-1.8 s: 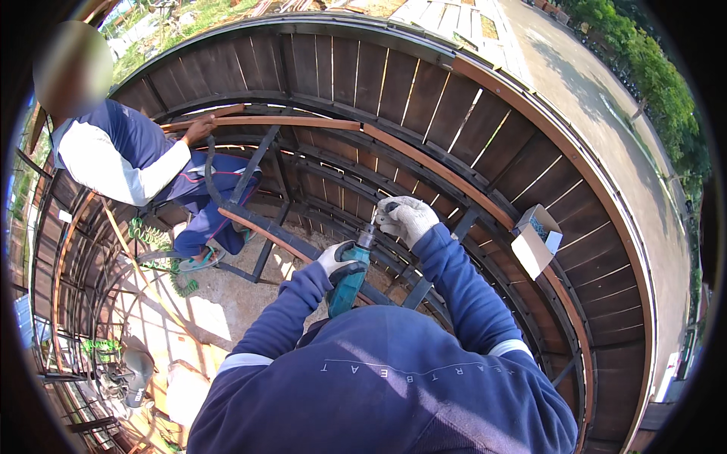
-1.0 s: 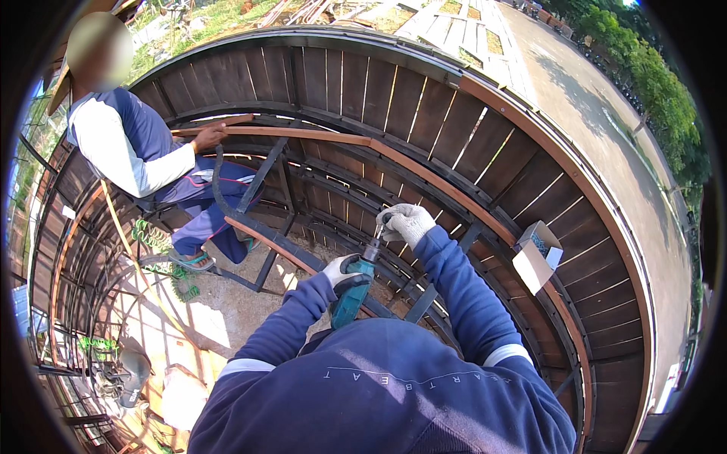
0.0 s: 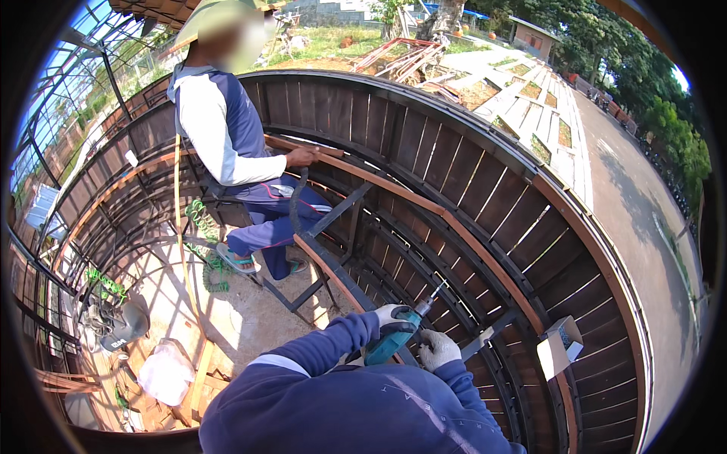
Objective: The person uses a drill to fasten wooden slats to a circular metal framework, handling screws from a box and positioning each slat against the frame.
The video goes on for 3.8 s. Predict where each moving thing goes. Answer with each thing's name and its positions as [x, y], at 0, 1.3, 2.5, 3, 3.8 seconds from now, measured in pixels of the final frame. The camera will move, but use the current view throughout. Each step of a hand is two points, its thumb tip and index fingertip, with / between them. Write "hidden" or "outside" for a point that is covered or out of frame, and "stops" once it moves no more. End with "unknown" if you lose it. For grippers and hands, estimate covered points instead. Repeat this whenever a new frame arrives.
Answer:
teal electric drill: [393, 335] [393, 335] [392, 334] [425, 340] [439, 341]
small metal screw: [440, 287] [439, 287] [437, 276] [473, 273] [484, 291]
left hand: [411, 330]/[414, 317] [414, 328]/[414, 319] [410, 320]/[413, 317] [443, 307]/[453, 327] [457, 329]/[459, 334]
right hand: [425, 347]/[424, 335] [423, 348]/[424, 334] [423, 347]/[427, 332] [388, 378]/[418, 352] [420, 373]/[449, 361]

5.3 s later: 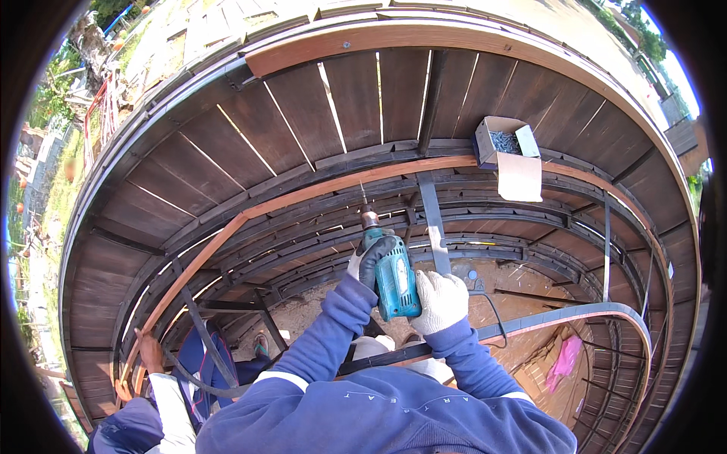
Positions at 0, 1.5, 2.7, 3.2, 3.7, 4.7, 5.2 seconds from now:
right hand: [412, 306]/[419, 274] [413, 296]/[417, 270] [415, 292]/[416, 267] [407, 295]/[417, 266] [412, 294]/[417, 267] stops

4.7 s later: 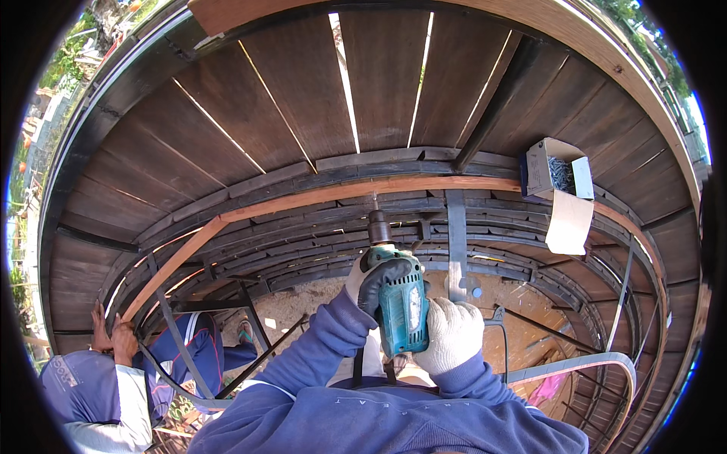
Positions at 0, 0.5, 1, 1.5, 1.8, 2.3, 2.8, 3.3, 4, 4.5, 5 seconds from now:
teal electric drill: [399, 301] [399, 302] [397, 298] [395, 291] [394, 309] [385, 354] [402, 400] [363, 395] stops
left hand: [402, 268]/[408, 256] [405, 269]/[410, 255] [398, 267]/[411, 258] [394, 252]/[410, 245] [387, 266]/[403, 258] [369, 316]/[392, 305] [390, 386]/[399, 356] [329, 382]/[344, 359] stops
right hand: [414, 338]/[428, 305] [418, 338]/[428, 306] [415, 336]/[428, 301] [413, 326]/[427, 307] [415, 349]/[426, 325] [417, 398]/[421, 366] [476, 393]/[472, 373] [561, 165]/[555, 153] [548, 159]/[539, 153] [564, 148]/[551, 139] [526, 405]/[508, 396]

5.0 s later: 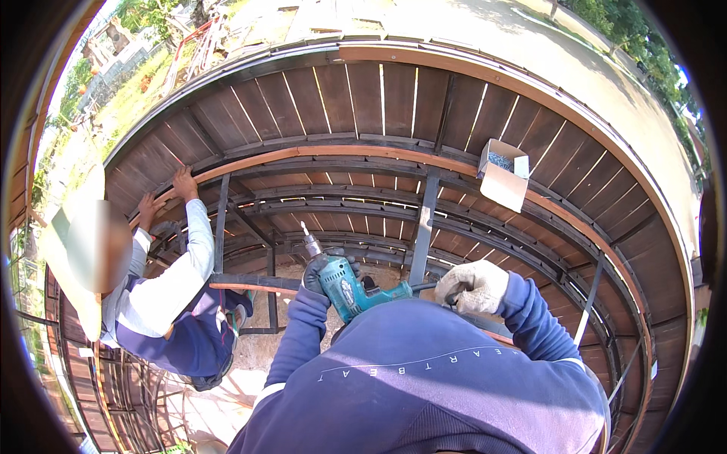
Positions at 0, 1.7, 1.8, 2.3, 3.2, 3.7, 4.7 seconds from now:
teal electric drill: [341, 285] [274, 285] [274, 284] [271, 280] [266, 256] [296, 229] [294, 219]
small metal screw: hidden [254, 230] [253, 230] [253, 231] [252, 178] [285, 165] [287, 162]
left hand: [323, 259]/[341, 252] [284, 273]/[294, 259] [284, 274]/[294, 259] [281, 273]/[291, 260] [265, 222]/[283, 222] [295, 192]/[308, 200] [293, 186]/[306, 195]
right hand: [461, 299]/[446, 286] [261, 219]/[258, 209] [260, 220]/[256, 210] [264, 225]/[262, 210] [278, 292]/[279, 241] [309, 263]/[312, 230] [305, 249]/[308, 223]

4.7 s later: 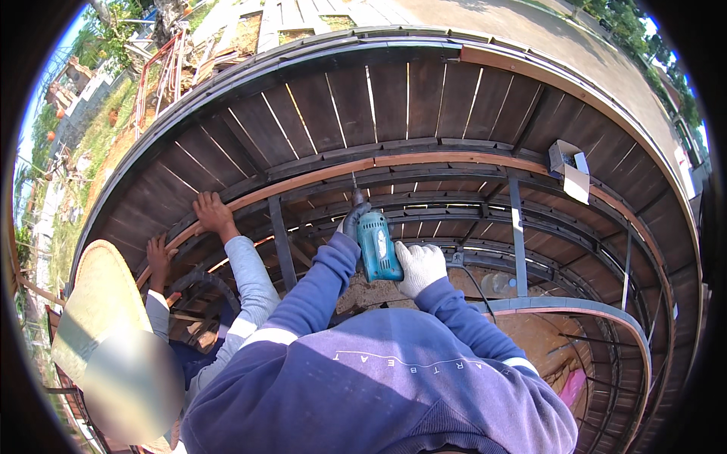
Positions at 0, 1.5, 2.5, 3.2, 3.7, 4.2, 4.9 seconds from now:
teal electric drill: [376, 243] [362, 246] [356, 249] [355, 244] [358, 237] [359, 239] [360, 249]
small metal screw: [353, 177] [338, 178] [337, 177] [337, 177] [336, 175] [337, 178] [342, 182]
left hand: [365, 204]/[378, 212] [351, 207]/[364, 215] [347, 222]/[366, 220] [347, 219]/[365, 215] [344, 213]/[370, 209] [353, 188]/[354, 196] [348, 217]/[373, 217]
right hand: [400, 274]/[399, 245] [385, 277]/[384, 248] [375, 283]/[377, 258] [374, 275]/[375, 252] [383, 270]/[384, 232] [379, 273]/[383, 239] [369, 284]/[379, 253]

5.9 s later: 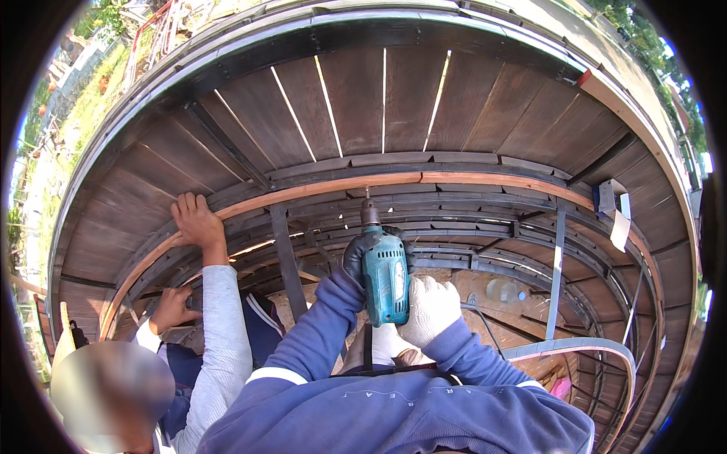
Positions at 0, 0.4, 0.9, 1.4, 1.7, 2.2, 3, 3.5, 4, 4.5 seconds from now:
teal electric drill: [384, 276] [404, 313] [412, 368] [412, 368] [414, 365] [420, 357] [444, 396] outside outside outside
left hand: [374, 237]/[399, 234] [388, 278]/[408, 271] [372, 358]/[397, 333] [374, 362]/[393, 335] [377, 357]/[395, 330] [383, 348]/[402, 318] [425, 397]/[431, 363] outside/[447, 436] outside outside
right hand: [401, 315]/[410, 285] [425, 353]/[432, 322] [588, 278]/[586, 266] [600, 188]/[596, 180] [592, 173]/[590, 168] [604, 174]/[604, 174] [595, 250]/[593, 240] outside outside outside

